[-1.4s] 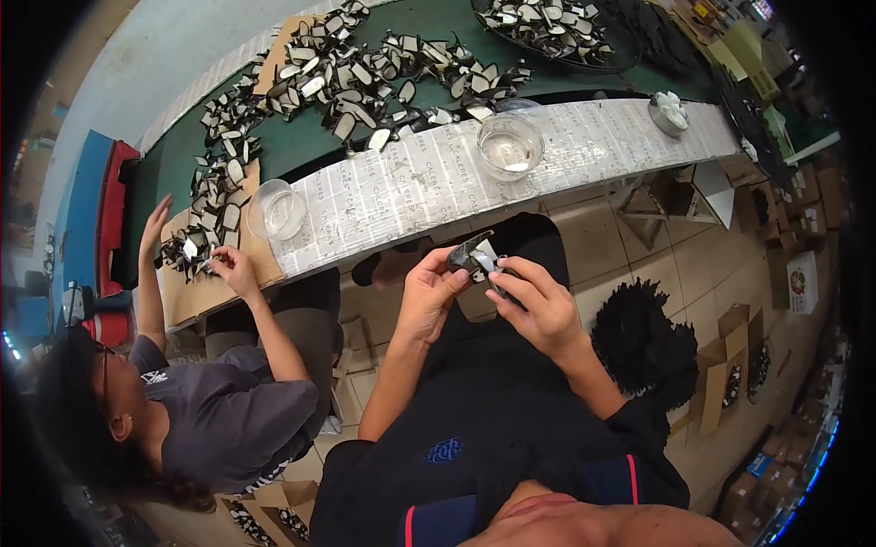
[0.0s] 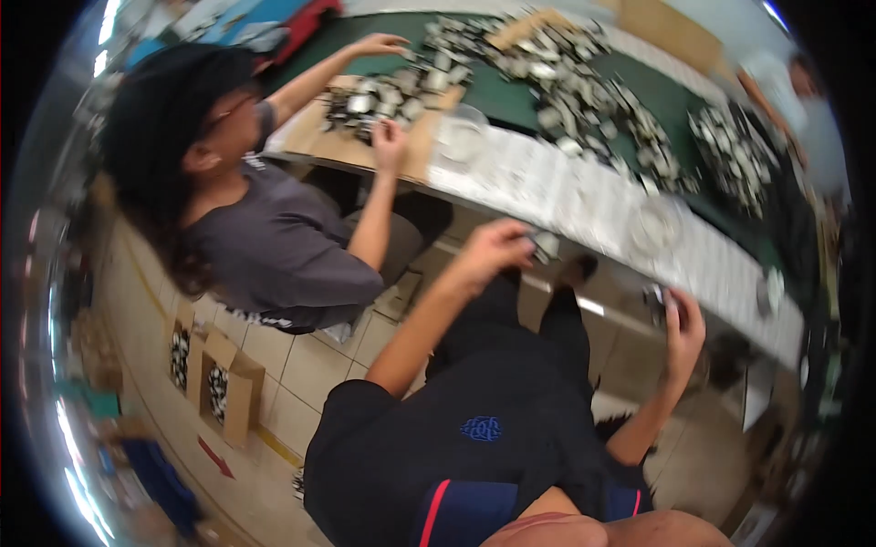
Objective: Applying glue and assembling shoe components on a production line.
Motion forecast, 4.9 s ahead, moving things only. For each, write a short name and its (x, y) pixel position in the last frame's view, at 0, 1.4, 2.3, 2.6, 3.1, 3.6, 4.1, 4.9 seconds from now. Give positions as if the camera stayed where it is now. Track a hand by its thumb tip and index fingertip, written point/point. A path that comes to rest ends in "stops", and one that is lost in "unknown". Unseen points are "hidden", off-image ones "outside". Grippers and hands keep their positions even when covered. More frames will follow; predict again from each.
small metal applicator tool with white pad: (661, 301) (642, 343) (641, 339) (637, 325) (652, 302) (616, 330) (587, 283) (575, 278)
black and cream shoe heel piece: (539, 246) (488, 262) (496, 258) (493, 275) (126, 387) (515, 286) (540, 271) (547, 266)
left hand: (530, 244)/(534, 233) (474, 262)/(482, 264) (478, 256)/(490, 256) (475, 268)/(483, 265) (148, 413)/(137, 396) (489, 290)/(502, 269) (524, 271)/(531, 261) (532, 265)/(537, 263)
right hand: (672, 303)/(671, 291) (644, 349)/(640, 341) (645, 340)/(641, 331) (643, 330)/(638, 323) (658, 306)/(652, 299) (634, 347)/(640, 326) (588, 305)/(602, 284) (579, 292)/(590, 274)

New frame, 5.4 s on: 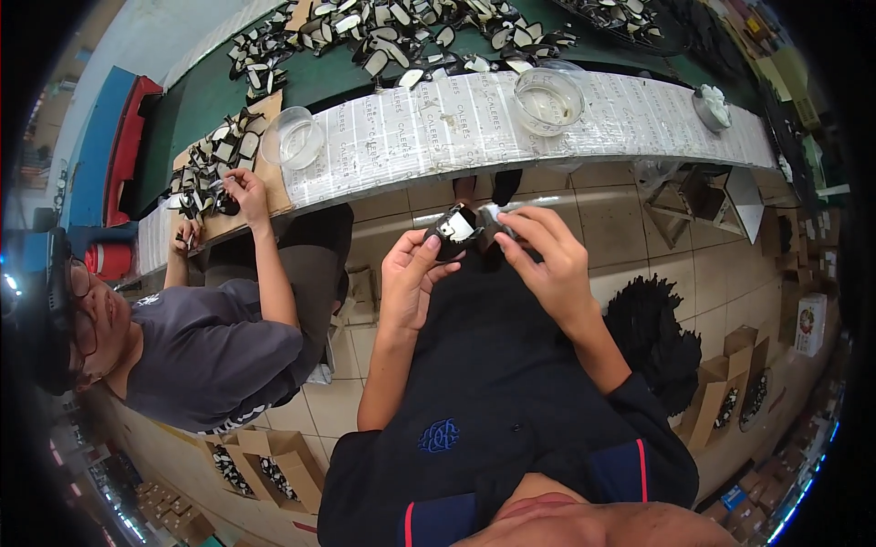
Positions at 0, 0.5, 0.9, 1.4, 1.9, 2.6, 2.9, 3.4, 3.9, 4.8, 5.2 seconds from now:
small metal applicator tool with white pad: (491, 224) (545, 235) (571, 239) (603, 245) (642, 223) (561, 249) (547, 218) (511, 228) (492, 234) (499, 223) (516, 202)
black and cream shoe heel piece: (454, 231) (367, 179) hidden hidden hidden hidden hidden hidden hidden hidden hidden
black and cream shoe heel piece: hidden hidden hidden (438, 43) (421, 82) (433, 146) (464, 221) (462, 225) (470, 230) (479, 225) (483, 224)
left hand: (432, 239)/(439, 235) (352, 202)/(350, 194) unknown
right hand: (506, 238)/(506, 217) (555, 240)/(556, 226) (579, 243)/(580, 234) (609, 246)/(609, 240) (660, 229)/(668, 211) (580, 252)/(577, 238) (567, 222)/(562, 208) (526, 247)/(529, 225) (496, 262)/(494, 238) (513, 246)/(504, 225) (524, 227)/(522, 207)

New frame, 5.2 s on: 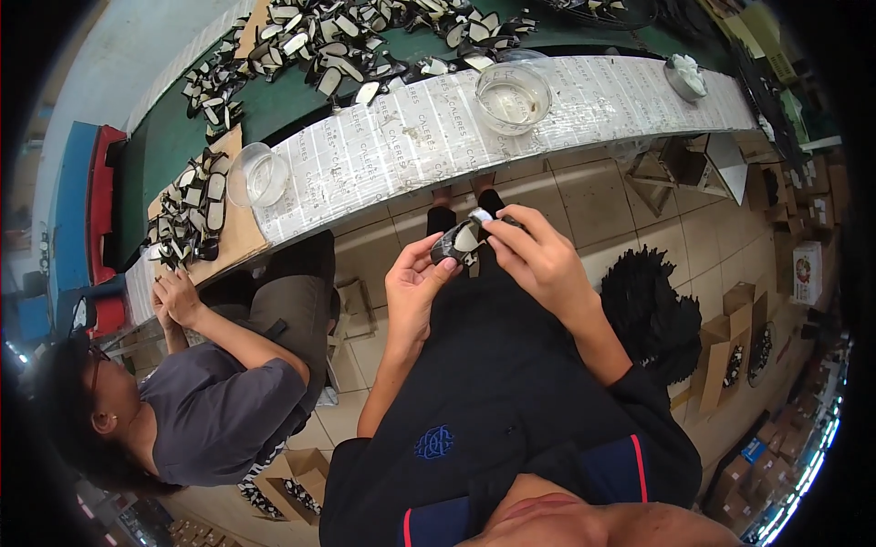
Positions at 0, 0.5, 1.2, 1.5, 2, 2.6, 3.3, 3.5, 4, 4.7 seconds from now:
small metal applicator tool with white pad: (487, 220) (479, 242) (493, 229) (480, 241) (526, 209) (563, 221) (570, 215) (566, 206) (550, 226) (562, 244)
black and cream shoe heel piece: (458, 242) (452, 241) (453, 239) (450, 240) (421, 224) hidden hidden hidden hidden hidden
black and cream shoe heel piece: hidden hidden hidden hidden hidden hidden hidden (364, 68) (399, 130) (389, 144)
left hand: (451, 260)/(442, 235) (439, 253)/(440, 238) (433, 250)/(436, 238) (435, 249)/(436, 238) (403, 239)/(396, 223) unknown
right hand: (500, 244)/(494, 225) (495, 258)/(491, 238) (503, 249)/(504, 228) (491, 260)/(491, 238) (538, 225)/(542, 206) (563, 234)/(567, 219) (576, 229)/(579, 219) (574, 226)/(577, 218) (555, 247)/(557, 237) (571, 250)/(571, 242)

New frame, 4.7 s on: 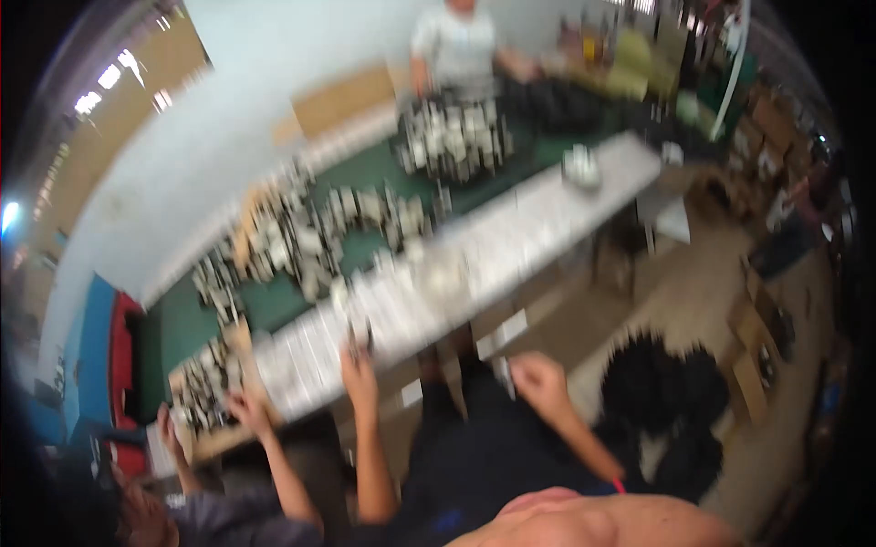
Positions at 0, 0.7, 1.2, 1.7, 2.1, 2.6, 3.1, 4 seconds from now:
small metal applicator tool with white pad: (506, 375) (483, 366) (455, 381) (434, 399) (444, 396) (433, 394) (447, 378) (438, 388)
black and cream shoe heel piece: (360, 338) (387, 363) (425, 381) (426, 394) stops
left hand: (360, 352)/(354, 343) (384, 376)/(377, 360) (422, 397)/(416, 385) (423, 408)/(417, 396) (419, 411)/(415, 399) (424, 412)/(418, 400) (415, 412)/(417, 401) (415, 408)/(416, 400)
right hand: (515, 376)/(514, 370) (495, 367)/(495, 363) (471, 395)/(469, 377) (451, 419)/(443, 402) (462, 402)/(454, 389) (450, 408)/(439, 396) (462, 385)/(457, 371) (451, 394)/(446, 378)

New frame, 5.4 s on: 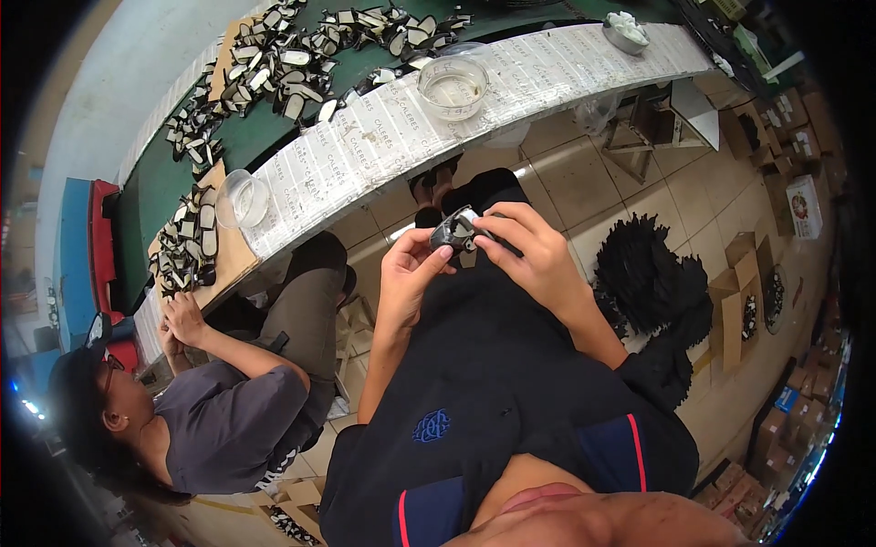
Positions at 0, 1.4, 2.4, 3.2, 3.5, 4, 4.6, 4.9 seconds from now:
small metal applicator tool with white pad: (474, 222) (504, 214) (545, 185) (559, 209) (541, 200) (535, 187) (486, 192) (447, 205)
black and cream shoe heel piece: (454, 231) (428, 218) hidden hidden hidden hidden hidden hidden
black and cream shoe heel piece: hidden hidden hidden (307, 95) (345, 141) (337, 170) (413, 233) (423, 218)
left hand: (448, 250)/(443, 232) (411, 234)/(408, 223) (313, 98)/(307, 81) (297, 106)/(298, 95) (347, 154)/(335, 134) (335, 181)/(318, 165) (410, 248)/(405, 228) (417, 232)/(417, 217)
right hand: (484, 245)/(484, 223) (529, 209)/(519, 199) (562, 180)/(553, 176) (576, 203)/(569, 195) (558, 192)/(548, 186) (554, 188)/(547, 181) (511, 191)/(501, 179) (468, 227)/(461, 203)

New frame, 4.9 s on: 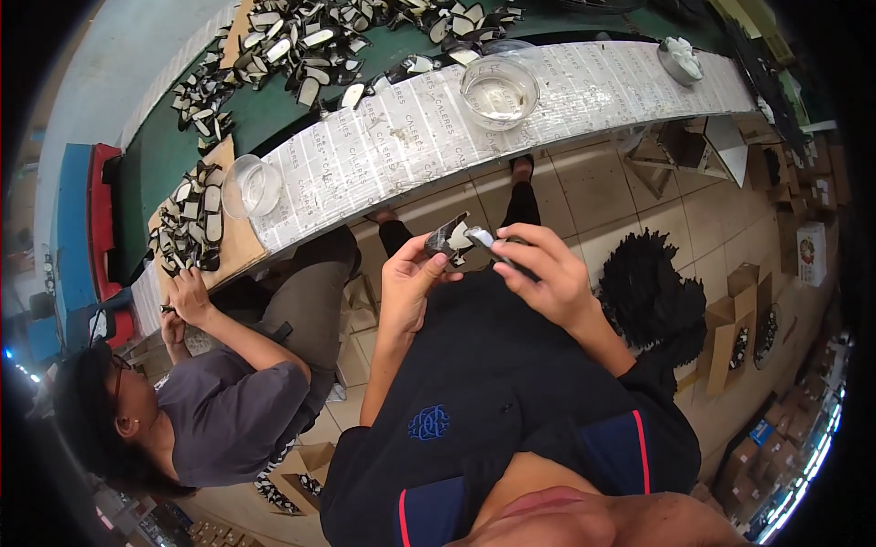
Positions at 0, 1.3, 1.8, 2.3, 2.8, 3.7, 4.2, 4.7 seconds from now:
small metal applicator tool with white pad: (485, 242) (484, 235) (491, 221) (490, 239) (489, 230) (480, 242) (506, 232) (551, 233)
black and cream shoe heel piece: (452, 239) (465, 242) (464, 238) (459, 237) (460, 236) (456, 238) (430, 219) hidden
left hand: (444, 254)/(445, 236) (453, 255)/(454, 237) (454, 256)/(454, 240) (445, 250)/(451, 238) (442, 248)/(448, 239) (444, 251)/(449, 240) (421, 230)/(420, 218) unknown
right hand: (501, 267)/(501, 245) (503, 252)/(500, 231) (501, 240)/(501, 221) (507, 250)/(506, 228) (502, 251)/(502, 230) (498, 258)/(497, 237) (535, 223)/(522, 214) (576, 227)/(566, 217)

